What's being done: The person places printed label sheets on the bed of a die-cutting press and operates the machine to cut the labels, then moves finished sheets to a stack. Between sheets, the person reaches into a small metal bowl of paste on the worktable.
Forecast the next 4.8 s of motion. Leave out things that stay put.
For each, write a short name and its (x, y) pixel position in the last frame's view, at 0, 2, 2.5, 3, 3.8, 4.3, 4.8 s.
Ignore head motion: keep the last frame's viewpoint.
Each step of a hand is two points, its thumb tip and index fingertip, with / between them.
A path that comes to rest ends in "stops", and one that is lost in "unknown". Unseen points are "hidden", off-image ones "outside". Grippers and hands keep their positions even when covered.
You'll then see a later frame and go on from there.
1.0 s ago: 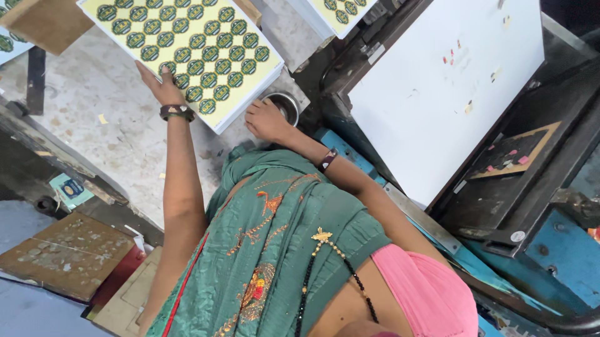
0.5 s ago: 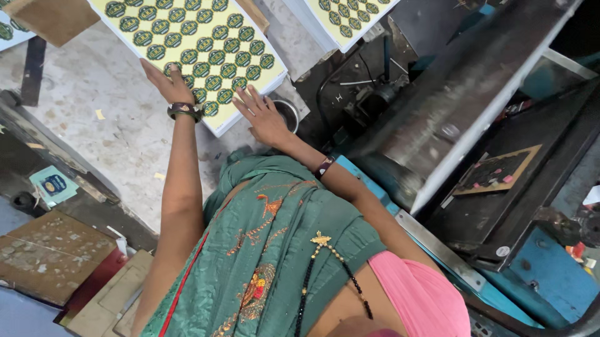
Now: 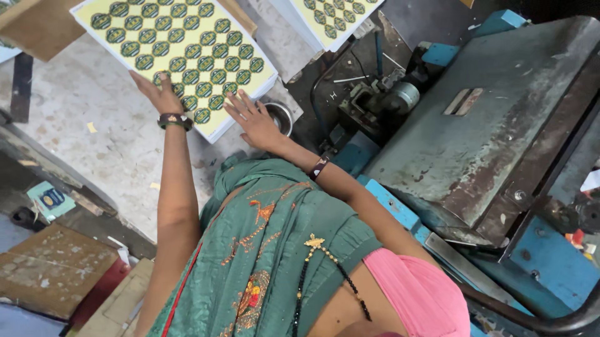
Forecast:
yellow sheet of green labels: hidden hidden hidden (376, 98) (213, 93) (181, 88) (187, 82)
left hand: (160, 63)/(119, 58) (320, 174)/(332, 136) (313, 112)/(317, 97) (333, 107)/(331, 93) (149, 74)/(124, 67) (136, 60)/(92, 53) (330, 118)/(333, 106)
right hand: (243, 137)/(224, 105) (379, 106)/(393, 90) unknown

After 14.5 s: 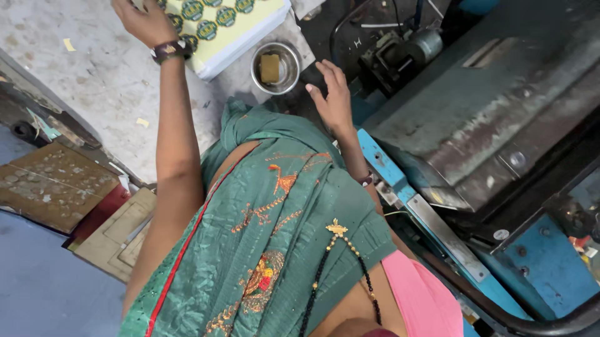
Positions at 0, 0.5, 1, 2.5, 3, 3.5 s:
yellow sheet of green labels: hidden (187, 9) outside hidden hidden hidden

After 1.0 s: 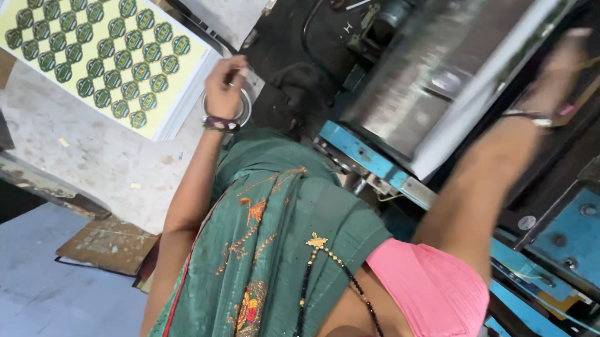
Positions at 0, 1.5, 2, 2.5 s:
left hand: (243, 73)/(241, 61) (97, 74)/(94, 80) unknown
right hand: (544, 31)/(563, 21) (265, 122)/(265, 94) (261, 123)/(261, 98) (239, 124)/(235, 102)

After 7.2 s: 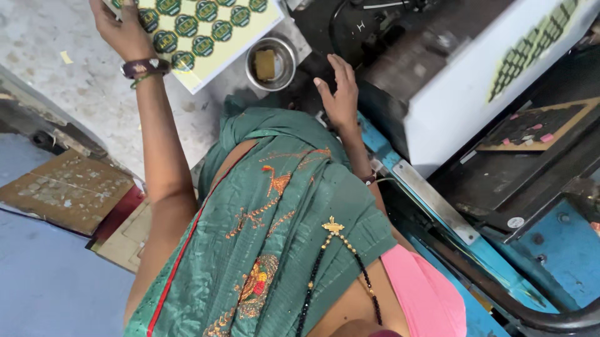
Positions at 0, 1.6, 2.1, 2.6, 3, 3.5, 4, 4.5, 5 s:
yellow sheet of green labels: (192, 28) (164, 5) hidden hidden hidden hidden hidden hidden hidden
yellow sheet of green labels: hidden (480, 35) (208, 29) (188, 9) outside outside outside hidden hidden
left hand: outside (362, 35)/(354, 8) outside outside outside (317, 35)/(318, 20) outside outside outside
right hand: (317, 80)/(330, 54) (387, 55)/(410, 46) (323, 80)/(336, 55) (319, 78)/(329, 54) outside (496, 54)/(515, 47) (310, 75)/(328, 48) (302, 78)/(316, 52) (543, 65)/(550, 67)

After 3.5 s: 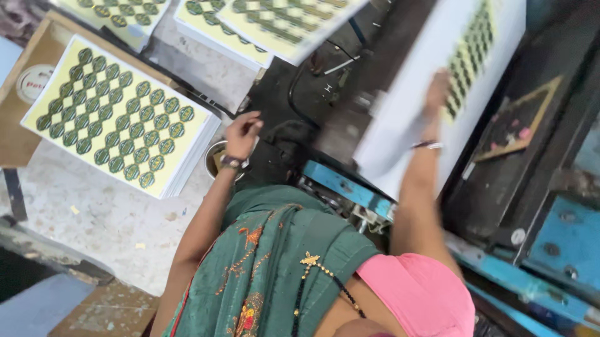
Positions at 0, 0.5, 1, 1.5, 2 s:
yellow sheet of green labels: (291, 19) (185, 80) (112, 111) (114, 125) (154, 146)
left hand: (260, 124)/(257, 113) (168, 111)/(148, 105) (92, 142)/(64, 139) (82, 134)/(41, 146) (272, 121)/(270, 113)
right hand: (428, 79)/(442, 67) (257, 159)/(265, 134) (249, 165)/(252, 142) (460, 79)/(467, 79) (490, 68)/(504, 55)

